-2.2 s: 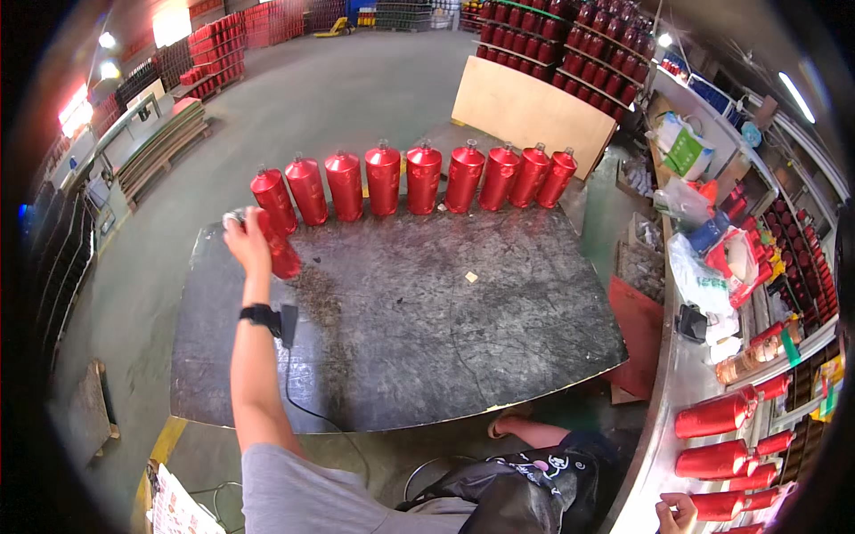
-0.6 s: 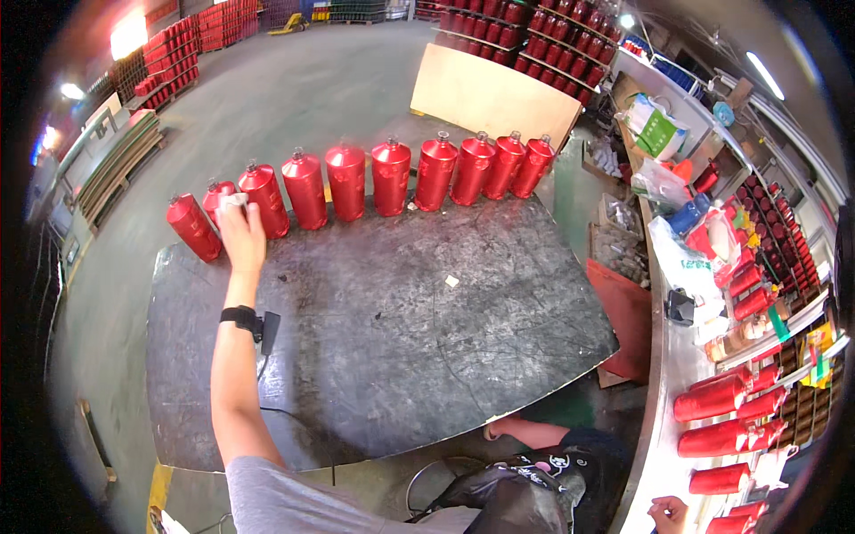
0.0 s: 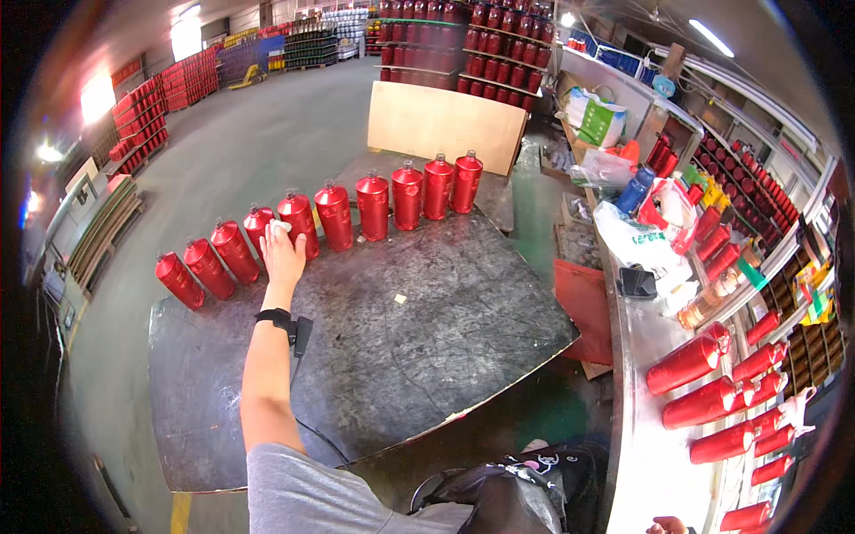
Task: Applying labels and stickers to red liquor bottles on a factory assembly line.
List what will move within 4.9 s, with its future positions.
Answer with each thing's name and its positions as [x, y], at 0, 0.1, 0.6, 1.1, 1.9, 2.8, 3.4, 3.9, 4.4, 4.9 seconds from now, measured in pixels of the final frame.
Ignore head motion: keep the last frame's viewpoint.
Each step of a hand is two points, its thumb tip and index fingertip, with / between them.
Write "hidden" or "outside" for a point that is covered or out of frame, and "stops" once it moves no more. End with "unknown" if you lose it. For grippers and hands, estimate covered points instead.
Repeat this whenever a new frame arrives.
red liquor bottle: [723, 443] [723, 443] [723, 443] [723, 443] [721, 444] outside stops
left hand: [300, 236]/[281, 224] [320, 230]/[300, 217] [407, 224]/[388, 205] [642, 332]/[649, 291] [727, 453]/[745, 417] outside outside outside outside outside
right hand: [653, 526]/[655, 519] [657, 529]/[658, 523] [659, 533]/[662, 528] outside outside outside outside unknown

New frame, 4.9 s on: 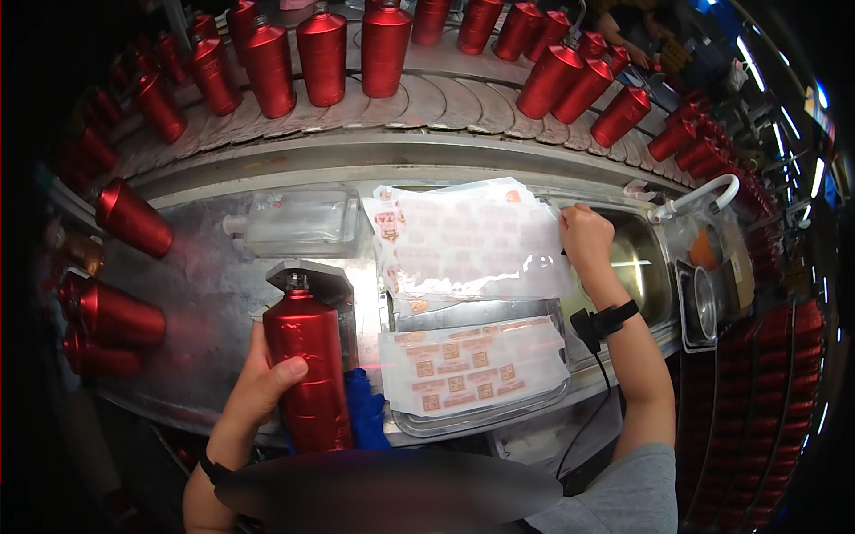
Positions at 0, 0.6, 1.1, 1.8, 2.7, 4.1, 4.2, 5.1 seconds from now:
red liquor bottle: [309, 371] [317, 383] [329, 386] [332, 387] [332, 396] stops
translucent white cover sheet: [473, 243] [470, 250] [495, 300] [604, 437] [551, 493] hidden hidden hidden
clear decal with gold lettering: hidden hidden hidden hidden hidden [478, 333] [387, 370] [326, 376]
small dark blue squeegee: [556, 262] [559, 270] hidden hidden [575, 314] [545, 394] [461, 439] hidden
left hand: [302, 361]/[290, 311] [313, 368]/[304, 319] [329, 372]/[315, 322] [316, 362]/[316, 317] [325, 376]/[316, 325] [322, 409]/[309, 323] [313, 401]/[304, 323] [306, 397]/[292, 324]
right hand: [568, 220]/[567, 221] [553, 234]/[557, 232] [609, 260]/[620, 266] [649, 459]/[651, 463] [565, 285]/[582, 280] [524, 337]/[517, 322] [424, 376]/[412, 349] [357, 384]/[365, 336]

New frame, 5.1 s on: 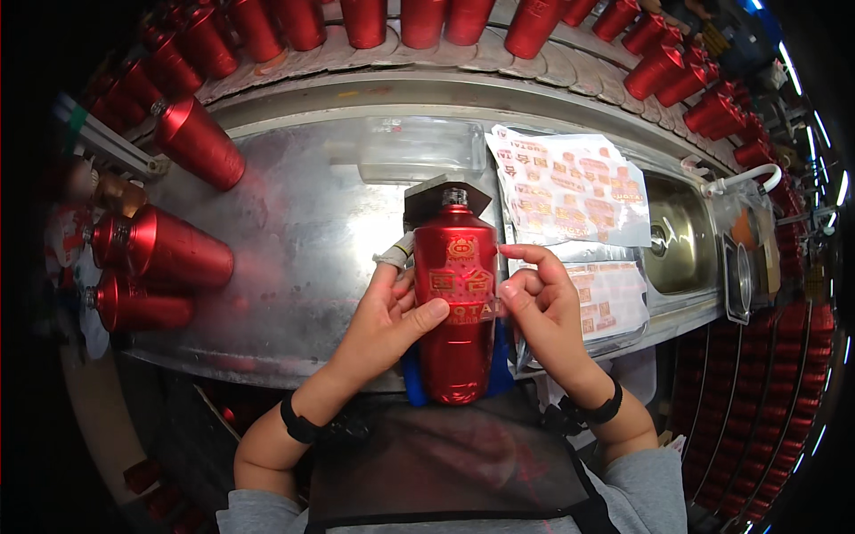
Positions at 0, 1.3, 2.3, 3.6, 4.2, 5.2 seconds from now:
right hand: [496, 290]/[503, 248] [472, 289]/[495, 225] [456, 253]/[481, 227] [468, 281]/[489, 223] [461, 253]/[484, 229] [462, 266]/[483, 230]

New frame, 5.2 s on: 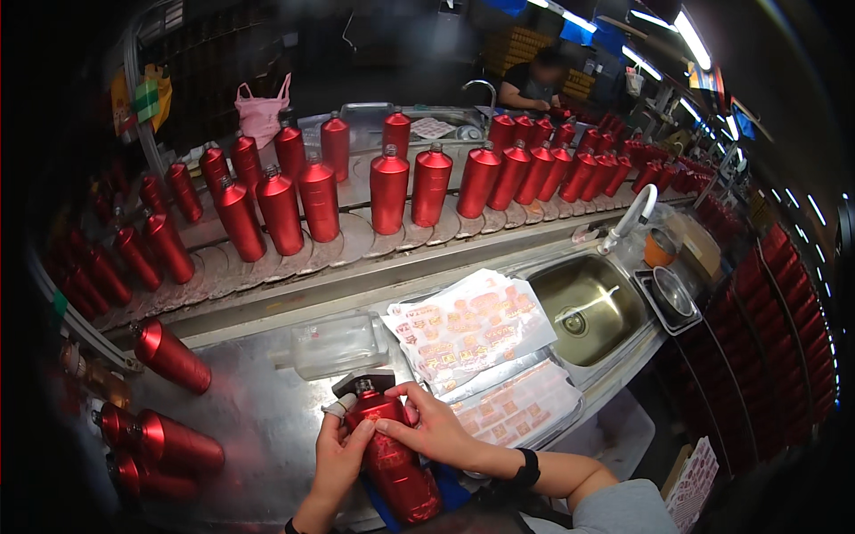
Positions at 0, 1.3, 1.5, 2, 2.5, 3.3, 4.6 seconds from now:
left hand: [369, 422]/[353, 397] [351, 412]/[351, 399] [358, 405]/[357, 391] [368, 411]/[357, 392] [378, 458]/[348, 417] [380, 460]/[348, 418] [367, 434]/[343, 405]
right hand: [379, 424]/[390, 395] [373, 410]/[388, 395] [377, 410]/[390, 396] [396, 413]/[395, 390] [399, 454]/[402, 396] [393, 457]/[398, 392] [388, 432]/[396, 393]

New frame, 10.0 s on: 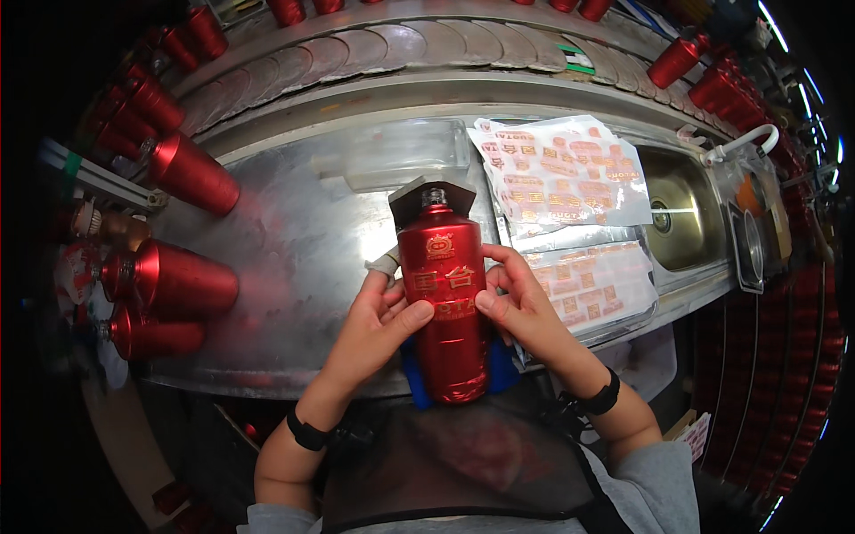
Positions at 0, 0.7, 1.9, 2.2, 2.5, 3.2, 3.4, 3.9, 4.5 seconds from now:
red liquor bottle: [445, 303] [436, 302] [445, 300] [442, 299] [443, 300] [414, 289] [409, 292] [410, 288] [397, 294]
clear decal with gold lettering: [442, 279] [428, 272] [442, 276] [441, 275] [442, 275] [412, 262] [407, 264] [410, 263] [394, 263]
small dark blue squeegee: hidden [472, 264] [492, 297] [474, 189] [478, 203] [433, 321] [459, 293] [502, 252] [444, 274]
left hand: [431, 303]/[410, 246] [400, 299]/[397, 266] [446, 314]/[413, 250] [445, 314]/[416, 256] [447, 315]/[416, 254] [393, 289]/[384, 237] [391, 291]/[379, 237] [395, 311]/[360, 237] [386, 322]/[372, 264]
right hand: [476, 299]/[478, 250] [441, 307]/[462, 245] [483, 309]/[491, 273] [464, 189]/[475, 163] [465, 220]/[468, 190] [445, 327]/[432, 316] [447, 292]/[470, 273] [501, 231]/[518, 229] [434, 269]/[451, 246]

